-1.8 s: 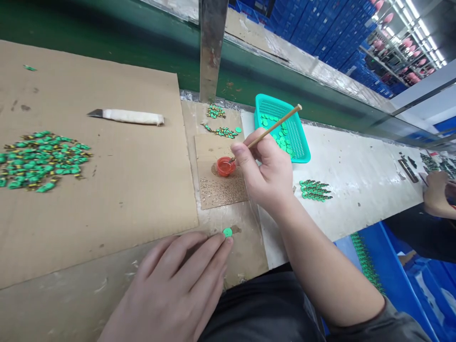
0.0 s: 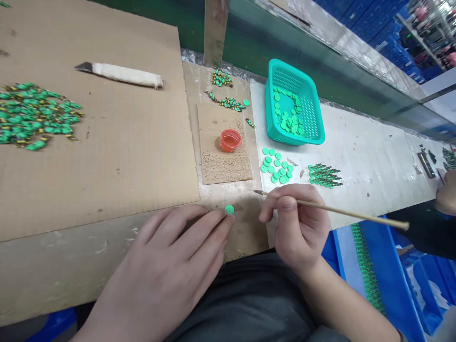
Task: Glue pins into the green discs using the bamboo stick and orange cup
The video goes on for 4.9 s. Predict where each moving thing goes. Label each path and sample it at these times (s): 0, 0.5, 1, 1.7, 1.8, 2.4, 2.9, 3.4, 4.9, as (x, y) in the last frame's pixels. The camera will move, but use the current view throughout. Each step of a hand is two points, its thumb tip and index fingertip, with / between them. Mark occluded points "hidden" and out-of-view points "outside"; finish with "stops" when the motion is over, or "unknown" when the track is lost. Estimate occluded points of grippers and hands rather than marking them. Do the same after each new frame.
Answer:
bamboo stick with needle tip: (328, 209) (296, 232) (288, 194) (282, 194) (282, 194) (286, 195) (296, 193) (296, 201) (274, 208)
left hand: (219, 240)/(232, 220) (222, 237)/(237, 220) (222, 238)/(242, 220) (223, 238)/(243, 220) (222, 239)/(242, 221) stops
right hand: (280, 199)/(270, 203) (258, 217)/(247, 220) (238, 200)/(246, 220) (234, 203)/(244, 221) (234, 204)/(246, 222) (237, 203)/(246, 221) (245, 199)/(249, 217) (256, 201)/(252, 209) (246, 210)/(241, 205)

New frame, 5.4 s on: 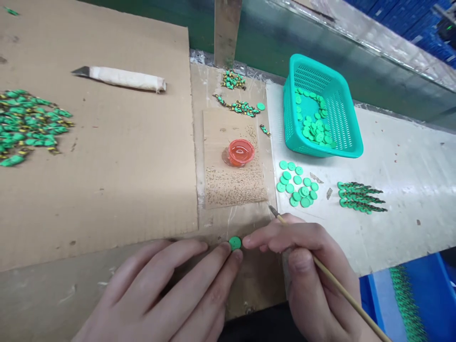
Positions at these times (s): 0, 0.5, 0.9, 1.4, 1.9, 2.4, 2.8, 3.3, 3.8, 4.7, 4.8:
bamboo stick with needle tip: (324, 270) (351, 295) (346, 253) (339, 251) (340, 248) (342, 248) (339, 253) (339, 252) (339, 251) (337, 242) (337, 240)
right hand: (280, 256)/(266, 254) (284, 263)/(258, 254) (262, 249)/(271, 264) (256, 247)/(262, 260) (260, 245)/(266, 257) (258, 244)/(264, 254) (256, 249)/(262, 260) (257, 247)/(262, 259) (256, 247)/(261, 257) (261, 241)/(265, 256) (265, 237)/(268, 253)

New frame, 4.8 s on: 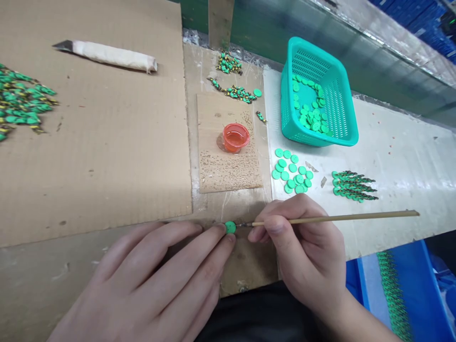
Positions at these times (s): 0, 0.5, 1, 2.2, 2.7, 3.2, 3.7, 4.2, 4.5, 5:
bamboo stick with needle tip: (326, 219) (322, 226) (322, 226) (320, 227) (320, 223) (317, 226) (331, 222) (382, 305) (350, 307) (307, 291)
left hand: (211, 279)/(235, 243) (212, 275)/(237, 243) (213, 275)/(237, 243) (214, 275)/(237, 243) (211, 272)/(236, 243) (212, 271)/(237, 242) (210, 269)/(239, 240) (212, 266)/(234, 255) (212, 268)/(237, 260) (212, 270)/(238, 259)
right hand: (257, 219)/(260, 234) (248, 224)/(255, 240) (247, 225)/(254, 241) (245, 225)/(252, 241) (252, 220)/(258, 240) (248, 223)/(253, 241) (266, 217)/(267, 237) (306, 256)/(292, 267) (299, 267)/(286, 276) (293, 257)/(269, 238)

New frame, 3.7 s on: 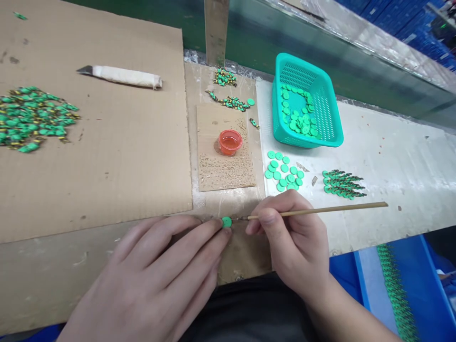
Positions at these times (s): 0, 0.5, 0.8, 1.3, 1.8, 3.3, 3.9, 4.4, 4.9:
bamboo stick with needle tip: (310, 212) (349, 277) (329, 287) (292, 274) (278, 236) (278, 218) (298, 219) (327, 269) (351, 273)
green disc: (227, 221) (223, 228) (224, 226) (225, 227) (224, 231) (225, 230) (226, 230) (219, 231) (219, 231)
left hand: (208, 260)/(234, 233) (210, 255)/(229, 246) (210, 258)/(231, 250) (210, 259)/(233, 249) (204, 263)/(230, 250) (203, 264)/(228, 249) (201, 263)/(231, 248) (167, 267)/(185, 252) outside
right hand: (255, 210)/(256, 227) (288, 241)/(275, 249) (286, 254)/(273, 260) (281, 246)/(256, 227) (272, 237)/(257, 254) (243, 224)/(249, 232) (281, 218)/(276, 217) (298, 257)/(315, 277) (322, 269)/(311, 280)

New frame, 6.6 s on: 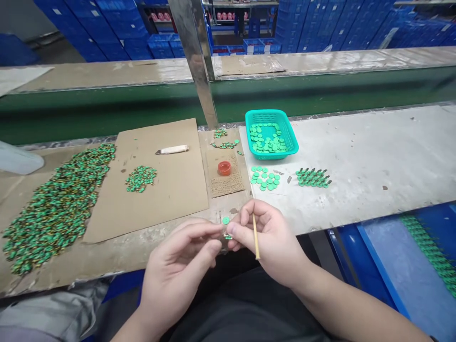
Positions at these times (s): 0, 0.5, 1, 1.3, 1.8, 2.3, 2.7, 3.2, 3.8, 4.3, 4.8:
bamboo stick with needle tip: (254, 226) (255, 217) (266, 204) (270, 196) (260, 193) (260, 197) (258, 198) (248, 193) (227, 220) (248, 187) (242, 195)
small green and gold pin figure: (227, 237) (223, 229) (214, 218) (221, 219) (224, 218) stops
left hand: (220, 234)/(224, 233) (218, 229)/(218, 235) (210, 218)/(208, 221) (218, 218)/(218, 220) (220, 219)/(221, 218) (221, 222)/(225, 222) (225, 220)/(225, 221) stops
right hand: (212, 235)/(243, 227) (219, 230)/(248, 225) (257, 211)/(246, 199) (257, 208)/(245, 197) (247, 205)/(249, 209) (247, 210)/(252, 219) (238, 211)/(246, 218) (228, 209)/(228, 212) (226, 220)/(216, 218) (230, 211)/(238, 217) (219, 219)/(224, 225)

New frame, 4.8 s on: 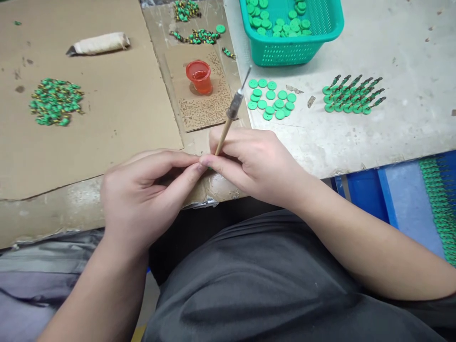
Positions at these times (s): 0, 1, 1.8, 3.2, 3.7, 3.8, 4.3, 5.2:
bamboo stick with needle tip: (229, 122) (241, 92) (227, 104) (287, 138) (285, 138) (286, 137) (285, 138) (263, 116)
green disc: (211, 164) (211, 164) (211, 164) hidden hidden (181, 199) (198, 183) (221, 163)
small green and gold pin figure: (206, 163) (204, 163) (209, 164) hidden hidden hidden (188, 172) (217, 163)
right hand: (191, 160)/(204, 170) (202, 136)/(219, 153) (192, 152)/(212, 166) (245, 152)/(251, 169) (244, 152)/(251, 172) (244, 151)/(250, 172) (243, 151)/(252, 170) (219, 155)/(235, 170)

